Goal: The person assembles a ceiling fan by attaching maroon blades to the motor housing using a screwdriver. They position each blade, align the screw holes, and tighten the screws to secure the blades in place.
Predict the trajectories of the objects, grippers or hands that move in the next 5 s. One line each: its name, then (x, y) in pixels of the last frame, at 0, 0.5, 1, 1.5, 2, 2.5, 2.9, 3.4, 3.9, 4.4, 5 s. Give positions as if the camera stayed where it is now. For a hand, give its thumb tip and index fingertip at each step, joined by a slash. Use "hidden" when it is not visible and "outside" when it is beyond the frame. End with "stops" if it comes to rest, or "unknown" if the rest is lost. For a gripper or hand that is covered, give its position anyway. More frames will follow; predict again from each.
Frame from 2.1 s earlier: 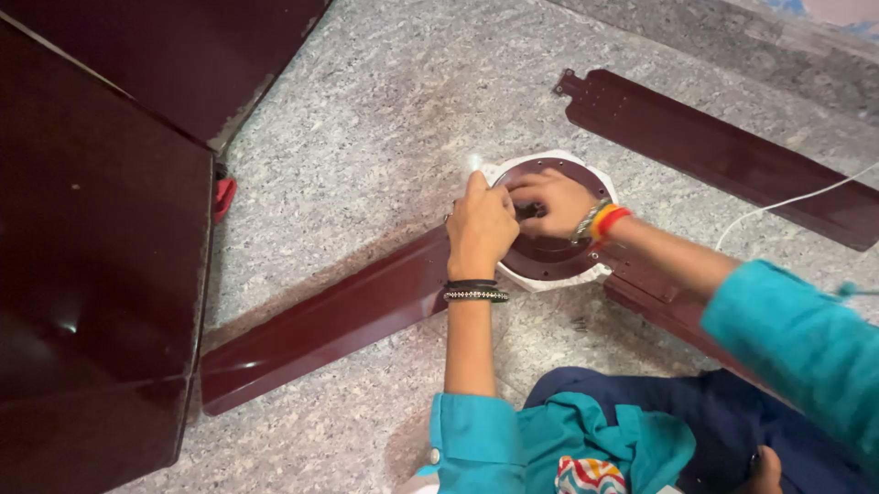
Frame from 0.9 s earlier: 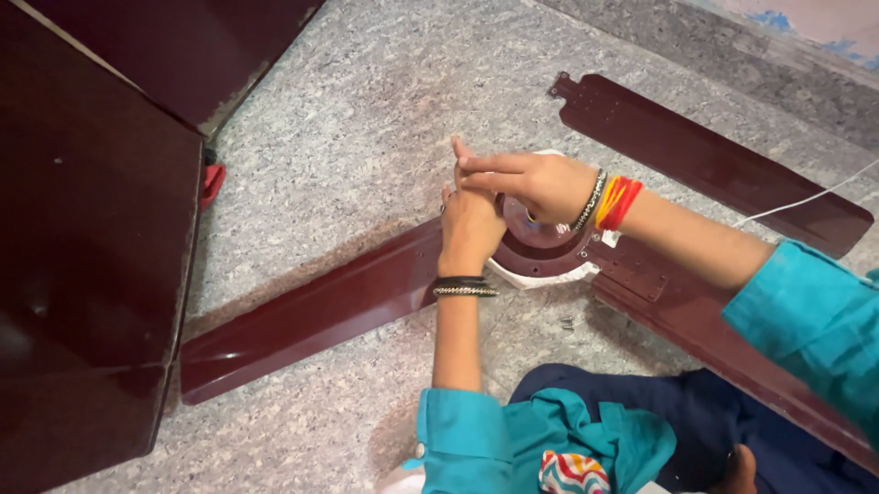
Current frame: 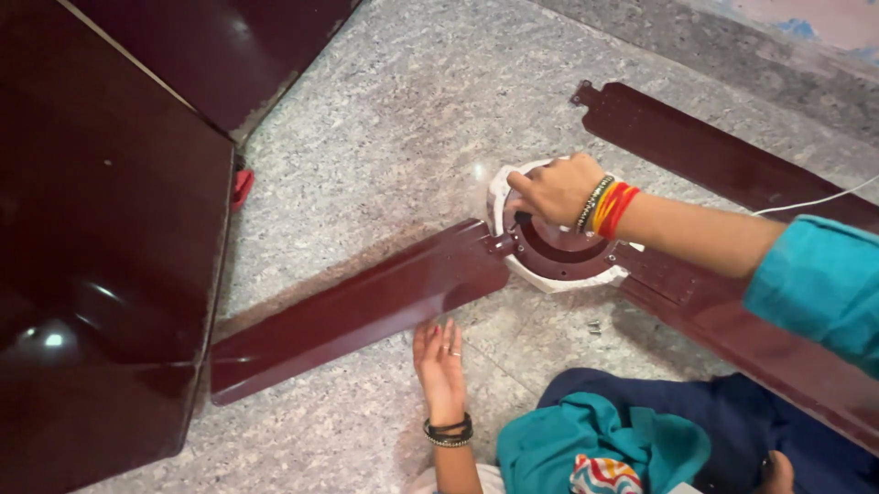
black-handled screwdriver: (521, 218) (520, 215) (522, 215) (521, 209) (517, 214) (518, 218) (513, 215) (513, 208) (510, 203) (514, 204) (519, 200)
left hand: (438, 333)/(428, 318) (425, 323)/(424, 312) stops
right hand: (517, 207)/(530, 184) (519, 201)/(531, 182) (531, 212)/(511, 203) (525, 201)/(500, 182) (520, 217)/(544, 187) (523, 204)/(563, 198) (514, 210)/(520, 181) (518, 209)/(515, 183) (513, 216)/(490, 182) (529, 196)/(491, 188) (516, 216)/(555, 189)

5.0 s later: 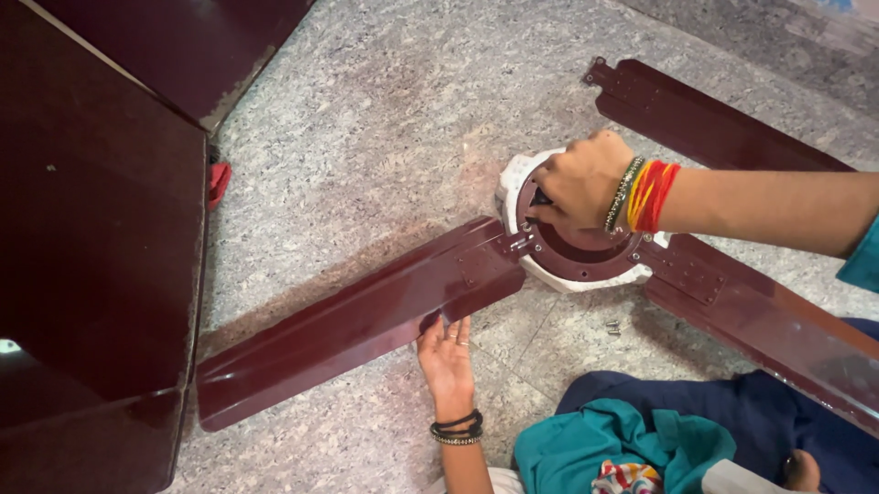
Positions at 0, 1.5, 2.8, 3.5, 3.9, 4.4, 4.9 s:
black-handled screwdriver: (538, 202) (704, 222) (722, 380) (674, 350) (686, 353) (627, 336) (612, 332)
maroon fan motor with two blades: (581, 231) (605, 227) (596, 219) (585, 233) stops
left hand: (434, 325)/(437, 311) (472, 324)/(473, 317) (554, 271)/(522, 226) (495, 351)/(492, 327) (491, 346)/(492, 328) (485, 342)/(488, 326) (493, 344)/(495, 327)
right hand: (536, 220)/(577, 189) (709, 135)/(712, 184) (612, 368)/(609, 352) (606, 341)/(596, 329) (612, 338)/(607, 329) (615, 345)/(611, 335) (603, 337)/(606, 329)

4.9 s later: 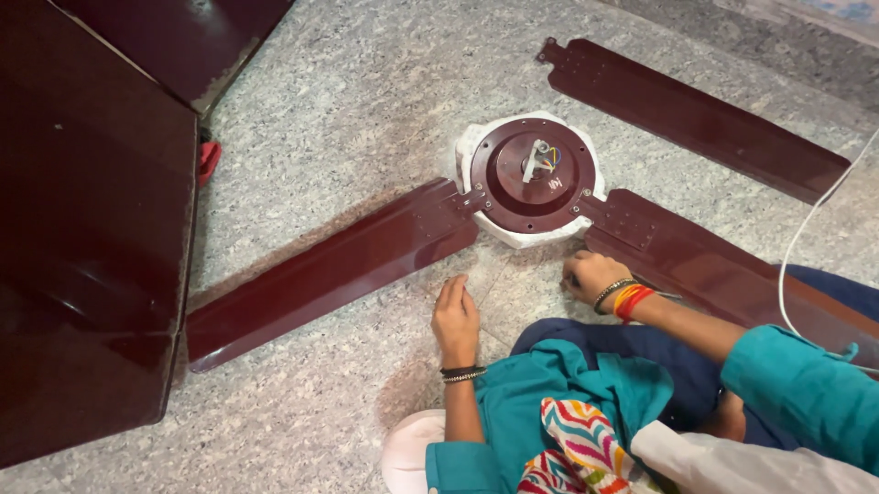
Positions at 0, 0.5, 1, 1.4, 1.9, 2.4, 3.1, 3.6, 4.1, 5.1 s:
black-handled screwdriver: (573, 280) (547, 216) (495, 150) (491, 153) (488, 157) (491, 155) (486, 157) (484, 155) (482, 155) (479, 181)
left hand: (462, 290)/(464, 275) (457, 279)/(440, 264) (432, 277)/(430, 268) (430, 276)/(430, 265) (430, 275)/(432, 266) (430, 276)/(429, 260) (427, 277)/(428, 259) (427, 276)/(429, 261) (426, 276)/(430, 264) (427, 280)/(428, 269)
right hand: (565, 285)/(568, 279) (547, 234)/(538, 217) (498, 157)/(491, 135) (492, 162)/(486, 138) (488, 167)/(482, 143) (490, 164)/(483, 141) (484, 166)/(479, 142) (482, 165)/(477, 141) (480, 165)/(475, 141) (471, 166)/(497, 157)

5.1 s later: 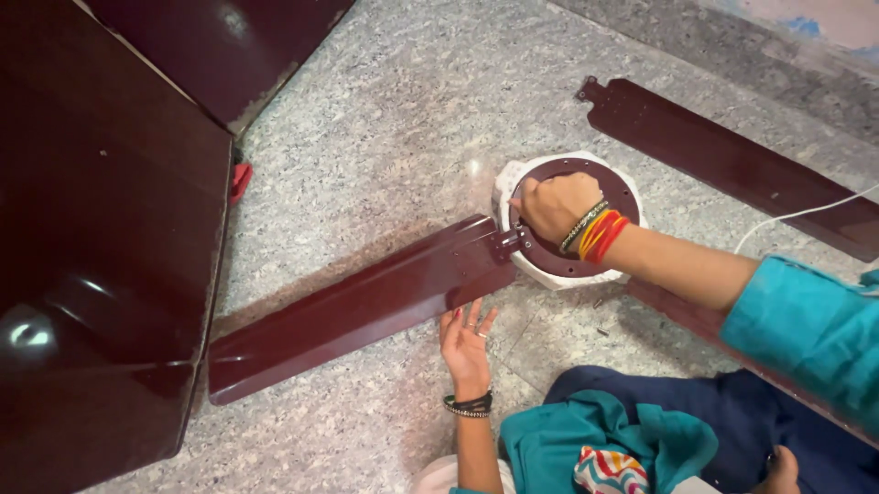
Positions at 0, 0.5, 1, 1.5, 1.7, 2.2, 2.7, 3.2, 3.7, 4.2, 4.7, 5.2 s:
black-handled screwdriver: (521, 220) (520, 223) (520, 225) (523, 227) (537, 219) (575, 199) (615, 178) (689, 152) (672, 142) (666, 136) (694, 119) (685, 113)
single maroon fan blade: (735, 165) (735, 165) (735, 165) (735, 165) (735, 165) (735, 165) (735, 165) (705, 155) (686, 158) (680, 160) (688, 147) (729, 123)
maroon fan motor with two blades: (571, 220) (574, 219) (568, 227) (573, 224) (572, 222) (571, 220) (558, 203) stops
left hand: (458, 315)/(459, 303) (457, 317)/(462, 305) (456, 320)/(461, 306) (458, 319)/(462, 309) (457, 318)/(460, 303) (455, 317)/(460, 305) (460, 314)/(462, 299) (472, 319)/(476, 312) (485, 337)/(490, 332) (484, 327)/(485, 322) (492, 323)/(501, 324) (481, 309)/(491, 306)
right hand: (514, 204)/(542, 196) (498, 205)/(501, 194) (534, 216)/(520, 190) (529, 227)/(511, 188) (515, 198)/(518, 191) (523, 199)/(537, 196) (618, 200)/(619, 190) (671, 184)/(701, 142) (659, 181)/(681, 133) (661, 183)/(677, 133) (686, 149)/(697, 115) (673, 125)/(691, 93)

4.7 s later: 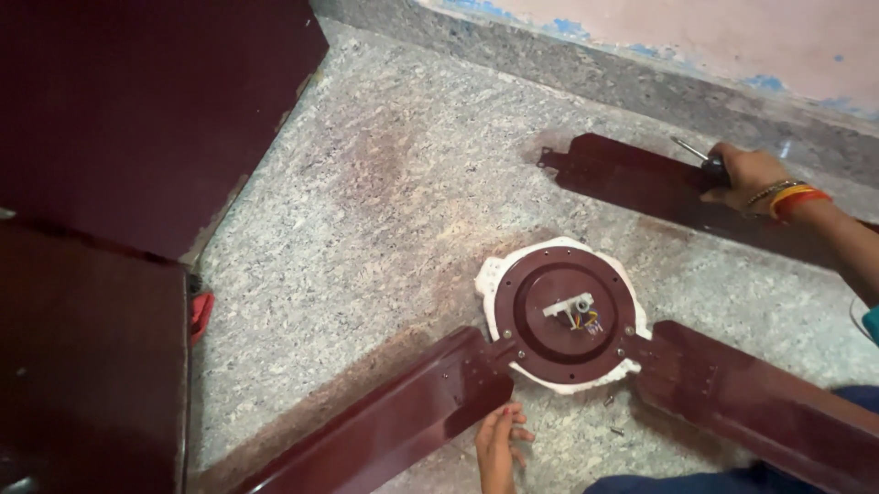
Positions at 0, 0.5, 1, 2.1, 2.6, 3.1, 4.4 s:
black-handled screwdriver: (710, 163) (710, 203) (833, 353) outside outside outside (697, 313)
single maroon fan blade: (707, 200) (768, 233) (730, 394) (766, 284) (755, 266) (778, 261) (780, 301)
maroon fan motor with two blades: (564, 314) (564, 314) (564, 314) (590, 318) (582, 308) stops
left hand: (506, 411)/(516, 408) (492, 419)/(503, 411) (391, 418)/(368, 418) (411, 432)/(419, 441) (448, 410)/(468, 417) (515, 266)/(492, 246) (496, 424)/(414, 387)
right hand: (704, 198)/(713, 158) (696, 215)/(716, 182) (754, 342)/(818, 338) (821, 281)/(874, 276) (820, 270)/(875, 269) (839, 273)/outside (722, 319)/(690, 304)

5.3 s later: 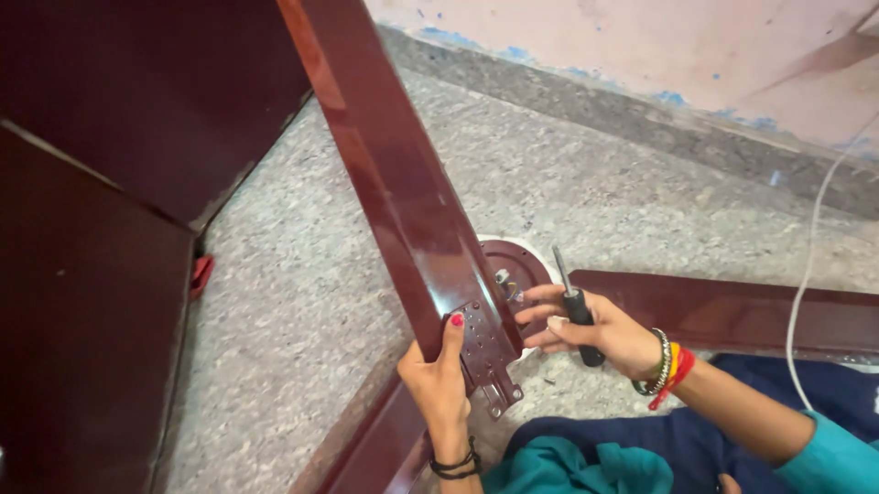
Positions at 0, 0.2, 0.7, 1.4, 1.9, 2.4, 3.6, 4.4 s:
black-handled screwdriver: (577, 310) (577, 289) (578, 189) (520, 178) (515, 190) stops
single maroon fan blade: (401, 192) (434, 180) (469, 144) (443, 146) (450, 150) (449, 157) (454, 167) (457, 170)
left hand: (456, 320)/(454, 318) (481, 293)/(480, 294) (505, 233)/(479, 209) (472, 218)/(447, 196) (470, 221)/(447, 201) (471, 225)/(449, 209) (498, 227)/(443, 205) (493, 233)/(451, 207)
right hand: (554, 323)/(533, 296) (553, 293)/(537, 273) (552, 207)/(541, 190) (506, 199)/(508, 186) (502, 208)/(505, 196) (505, 212)/(515, 207) (503, 206)/(505, 189) (503, 211)/(517, 206)

